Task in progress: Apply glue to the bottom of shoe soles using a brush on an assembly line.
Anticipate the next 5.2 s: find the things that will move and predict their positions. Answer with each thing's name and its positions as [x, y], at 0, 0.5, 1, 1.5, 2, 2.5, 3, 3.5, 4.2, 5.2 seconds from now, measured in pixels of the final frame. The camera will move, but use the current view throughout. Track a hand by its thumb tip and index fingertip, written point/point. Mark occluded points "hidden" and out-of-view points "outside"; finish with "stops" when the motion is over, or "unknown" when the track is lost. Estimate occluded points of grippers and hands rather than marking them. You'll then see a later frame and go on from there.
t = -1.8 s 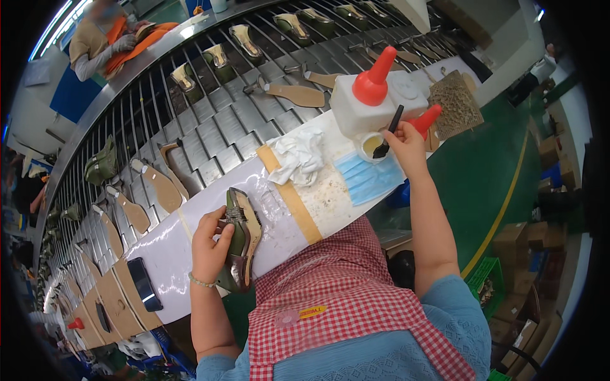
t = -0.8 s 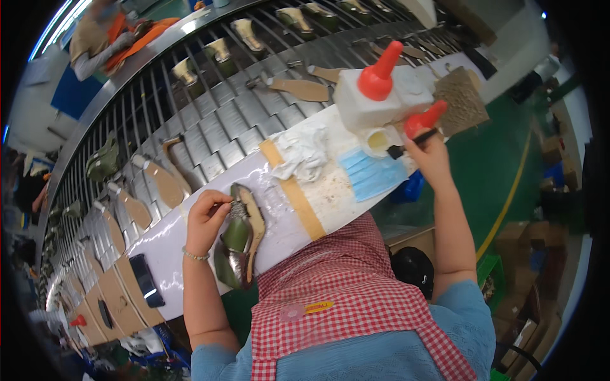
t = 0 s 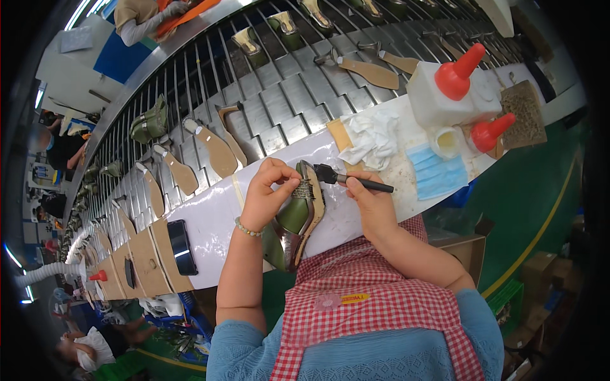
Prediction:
black glue brush: [353, 180] [344, 182] [361, 183] [352, 196] [346, 198] [349, 202] [345, 197] [346, 197] [338, 197] [340, 192]
left hand: [297, 182]/[297, 178] [299, 182]/[299, 178] [299, 183]/[298, 178] [295, 190]/[300, 182] [296, 191]/[299, 182] [294, 192]/[299, 182] [296, 193]/[299, 181] [296, 191]/[300, 180] [287, 189]/[291, 183] [287, 189]/[292, 182]
right hand: [350, 180]/[349, 173] [344, 180]/[340, 176] [358, 185]/[359, 177] [346, 201]/[349, 190] [341, 203]/[345, 192] [345, 207]/[348, 194] [341, 204]/[344, 193] [341, 203]/[345, 192] [331, 202]/[333, 193] [335, 199]/[337, 188]

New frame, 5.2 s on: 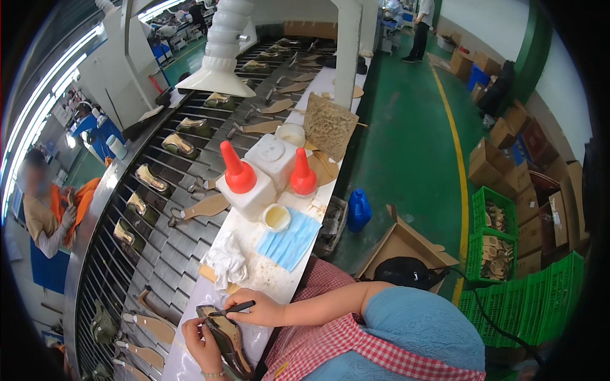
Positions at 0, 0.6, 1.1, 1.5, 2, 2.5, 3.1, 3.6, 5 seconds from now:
black glue brush: [232, 310] [243, 309] [238, 310] [236, 311] [238, 314] [243, 307] [250, 290] [223, 277] [276, 252]
green shoe upper on a last: [227, 341] [227, 337] [226, 339] [227, 338] [227, 335] [225, 342] [226, 336] [113, 301] [117, 258]
left hand: [204, 328]/[203, 322] [207, 325]/[205, 319] [206, 325]/[205, 320] [205, 325]/[205, 320] [204, 328]/[188, 317] [228, 347]/[205, 331] [227, 341]/[223, 332] [104, 308]/[104, 295] [210, 268]/[198, 248]
right hand: [232, 317]/[229, 309] [238, 316]/[236, 310] [237, 317]/[234, 309] [234, 318]/[232, 310] [238, 319]/[236, 312] [242, 314]/[238, 305] [249, 297]/[245, 287] [226, 285]/[220, 275] [274, 267]/[270, 248]

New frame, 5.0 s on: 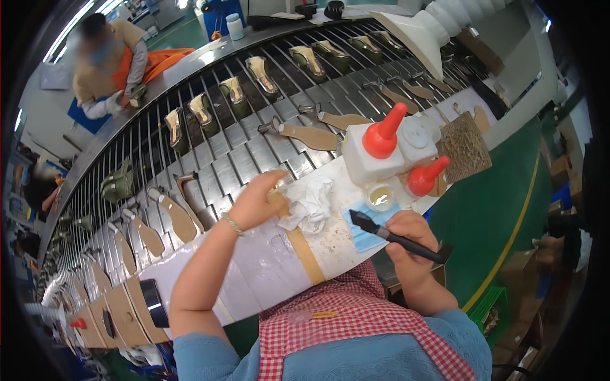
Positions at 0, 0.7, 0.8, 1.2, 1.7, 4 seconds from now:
black glue brush: [393, 237] [413, 240] [414, 239] [401, 240] [376, 236] [316, 231]
crumpled white cloth: [307, 203] [310, 264] [292, 272] [261, 206] [313, 205] [309, 216]
left hand: [287, 198]/[286, 171] [308, 284]/[319, 268] [289, 286]/[299, 272] [270, 213]/[268, 200] [318, 227]/[319, 209] [212, 242]/[206, 223]
right hand: [381, 249]/[390, 230] [411, 249]/[415, 232] [411, 249]/[415, 232] [397, 246]/[402, 234] [367, 246]/[370, 231] [325, 223]/[315, 226]

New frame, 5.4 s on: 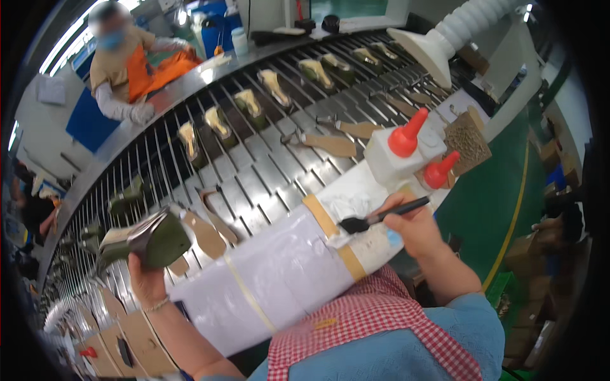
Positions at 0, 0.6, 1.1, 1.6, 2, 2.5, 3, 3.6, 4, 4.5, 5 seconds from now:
black glue brush: [383, 215] [420, 190] [418, 190] [425, 188] [433, 182] [391, 270] [393, 287] [394, 280] [399, 229] [389, 266] [400, 283]
green shoe upper on a last: [145, 243] [264, 257] [269, 254] [288, 267] [320, 280] [339, 275] [340, 276] [340, 276] [293, 272] [337, 278] [343, 282]
left hand: [130, 252]/[129, 233] [296, 260]/[264, 243] [308, 253]/[273, 234] [324, 261]/[296, 241] [330, 269]/[305, 260] [344, 271]/[322, 263] [347, 271]/[322, 264] [343, 271]/[321, 262] [283, 295]/[297, 240] [329, 314]/[345, 268] [334, 318]/[351, 270]
right hand: [383, 218]/[382, 206] [419, 195]/[421, 186] [417, 196]/[420, 188] [431, 181]/[425, 188] [445, 175]/[436, 185] [388, 280]/[385, 266] [384, 294]/[387, 281] [385, 292]/[388, 279] [413, 222]/[398, 220] [381, 277]/[382, 261] [387, 294]/[389, 284]

